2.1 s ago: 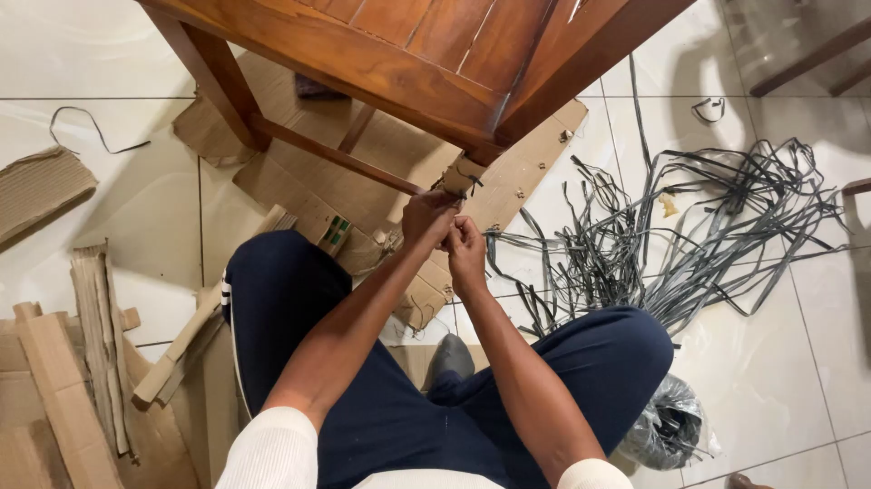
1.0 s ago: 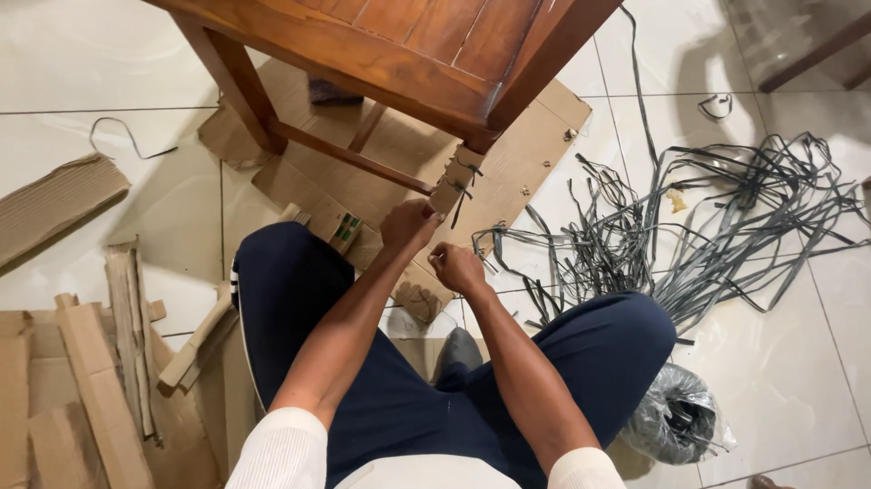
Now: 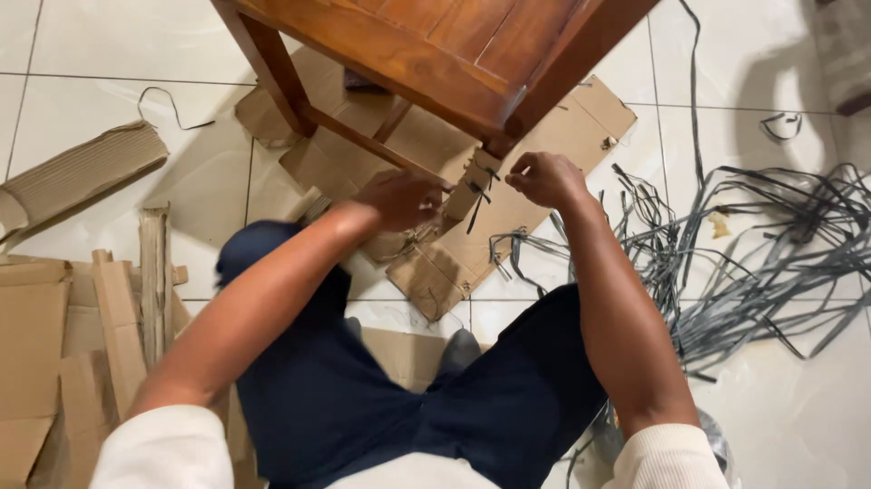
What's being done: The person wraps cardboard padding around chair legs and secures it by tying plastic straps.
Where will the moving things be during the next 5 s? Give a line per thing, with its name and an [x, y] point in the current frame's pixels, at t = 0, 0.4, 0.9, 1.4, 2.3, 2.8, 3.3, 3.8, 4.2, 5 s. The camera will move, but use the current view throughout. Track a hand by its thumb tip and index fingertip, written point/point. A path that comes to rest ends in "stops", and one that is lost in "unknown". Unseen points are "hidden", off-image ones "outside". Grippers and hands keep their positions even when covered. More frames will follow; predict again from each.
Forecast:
short black plastic strap: hidden hidden hidden hidden [614, 217] [601, 223] [591, 189] [544, 160] [515, 149] [528, 177]
left hand: [437, 214]/[434, 210] [472, 221]/[468, 215] [509, 283]/[501, 275] [522, 360]/[531, 350] [507, 331]/[526, 321] [500, 291]/[508, 280] [484, 172]/[474, 173] [515, 146]/[512, 146] [482, 152]/[479, 156] [493, 183]/[487, 192]
right hand: [508, 178]/[518, 178] [531, 164]/[539, 159] [542, 186]/[550, 169] [597, 282]/[604, 279] [601, 279]/[603, 266] [589, 254]/[585, 254] [583, 209]/[584, 202] [544, 163]/[539, 161] [541, 176]/[539, 180] [534, 196]/[531, 205]

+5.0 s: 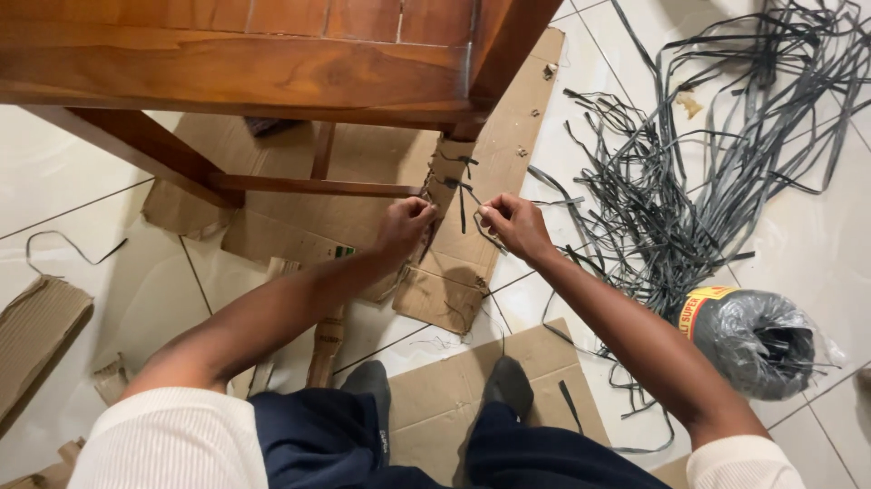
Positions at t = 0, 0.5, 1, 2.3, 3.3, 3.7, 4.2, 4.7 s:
short black plastic strap: [467, 194] [465, 203] [458, 210] [448, 203] stops
left hand: [435, 209]/[434, 219] [444, 204]/[456, 204] [457, 211]/[460, 215] [446, 222]/[449, 224] [438, 221]/[440, 219] [435, 213]/[436, 209] [435, 214]/[438, 210] [432, 217]/[437, 201]
right hand: [481, 209]/[483, 216] [479, 222]/[481, 229] [462, 234]/[464, 239] [455, 204]/[458, 206] [449, 218]/[451, 214] [449, 218]/[453, 215] [447, 214]/[447, 211] [447, 215]/[444, 209]

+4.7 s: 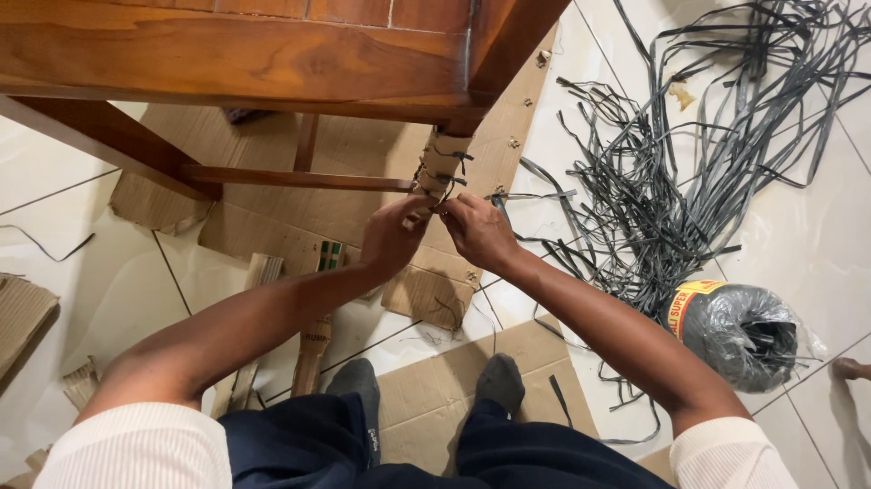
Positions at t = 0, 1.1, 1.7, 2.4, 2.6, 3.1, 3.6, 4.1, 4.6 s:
short black plastic strap: [441, 201] [445, 205] [445, 194] [446, 193] [444, 191] [443, 193] [452, 200] [464, 194] [461, 200]
left hand: [427, 216]/[433, 200] [434, 215]/[431, 212] [427, 215]/[419, 218] [424, 220]/[422, 220] [426, 222]/[419, 220] [442, 232]/[437, 226] [455, 213]/[454, 210] [438, 205]/[442, 198] [439, 208]/[438, 199]
right hand: [443, 215]/[440, 208] [457, 203]/[466, 203] [472, 184]/[480, 187] [470, 178]/[474, 178] [467, 188]/[471, 189] [455, 203]/[450, 202] stops

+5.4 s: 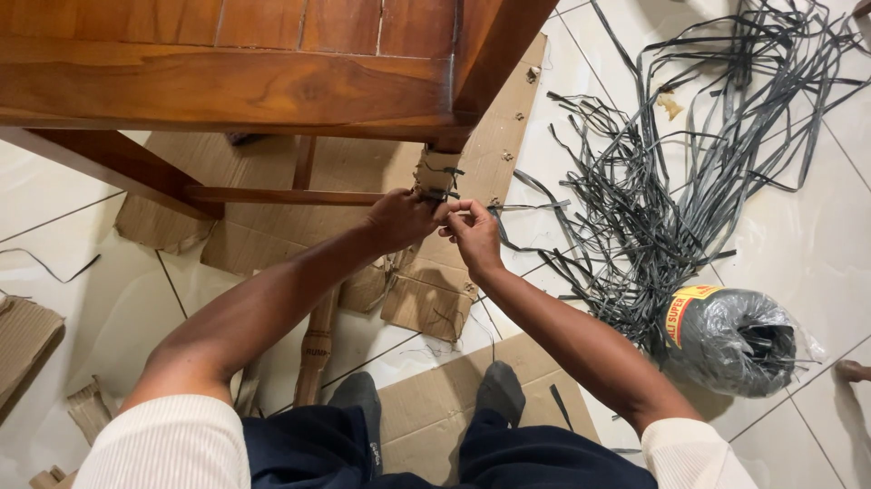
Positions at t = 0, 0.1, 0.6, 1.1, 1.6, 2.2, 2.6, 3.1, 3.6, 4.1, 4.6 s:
short black plastic strap: [445, 200] [445, 201] [438, 203] [436, 209] [437, 210] [438, 211] [439, 217] [449, 207] stops
left hand: [435, 221]/[439, 205] [436, 218]/[437, 207] [430, 218]/[431, 209] [431, 219]/[430, 215] [431, 220]/[423, 218] [429, 214]/[426, 211] [428, 221]/[428, 216] [456, 254]/[461, 245] [487, 269]/[473, 268] [487, 266]/[473, 270] [459, 261]/[452, 259]
right hand: [447, 210]/[447, 211] [448, 212]/[445, 212] [444, 220]/[439, 217] [440, 223]/[435, 223] [439, 224]/[435, 224] [439, 229]/[441, 236] [438, 241]/[439, 249] [473, 258]/[474, 261] [573, 243]/[577, 240] [577, 224]/[581, 210] [551, 230]/[548, 214]

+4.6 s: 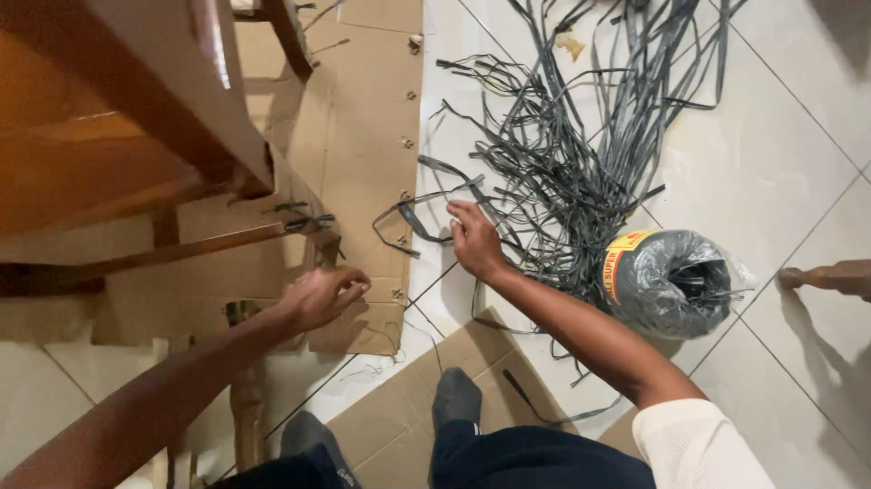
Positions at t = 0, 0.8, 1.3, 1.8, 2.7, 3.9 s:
short black plastic strap: [479, 204] [361, 283] [356, 273] [365, 182] [335, 220] [330, 269]
left hand: [363, 288]/[360, 284] [337, 301]/[335, 300] [336, 287]/[330, 289] [311, 267]/[296, 252] [290, 250]/[297, 251] [309, 273]/[307, 267]
right hand: [457, 223]/[450, 206] [385, 282]/[386, 270] [380, 267]/[387, 264] [378, 186]/[382, 190] [326, 213]/[327, 210] [347, 274]/[356, 273]

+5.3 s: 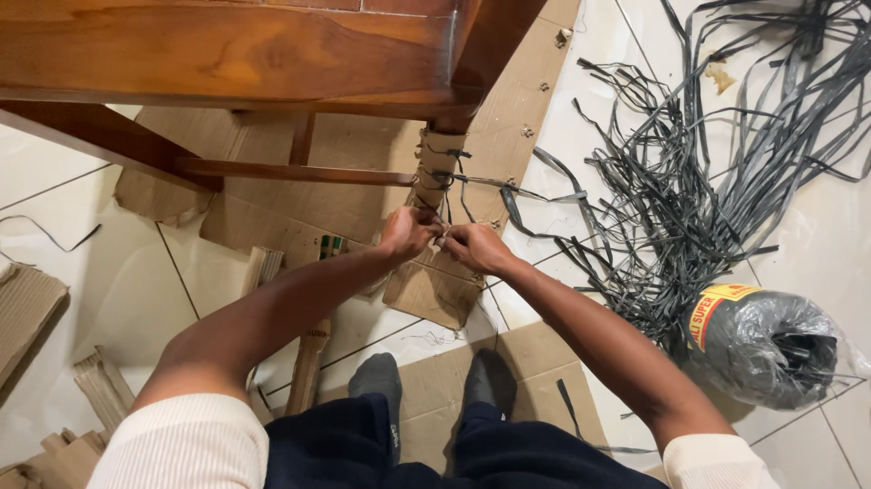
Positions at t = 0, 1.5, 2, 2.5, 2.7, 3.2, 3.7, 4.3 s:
short black plastic strap: [438, 228] [442, 211] [439, 220] [437, 224] [435, 226] [438, 229] [436, 228] [433, 209]
left hand: [439, 230]/[436, 231] [416, 222]/[415, 224] [433, 215]/[431, 214] [438, 217]/[434, 213] [437, 222]/[432, 222] [423, 212]/[435, 207] [430, 227]/[441, 222] [436, 199]/[435, 210]
right hand: [442, 242]/[447, 248] [464, 206]/[466, 211] [450, 219]/[453, 220] [447, 232]/[444, 229] [450, 225]/[448, 221] [437, 204]/[436, 205] [439, 200]/[437, 198] [432, 199]/[425, 193]

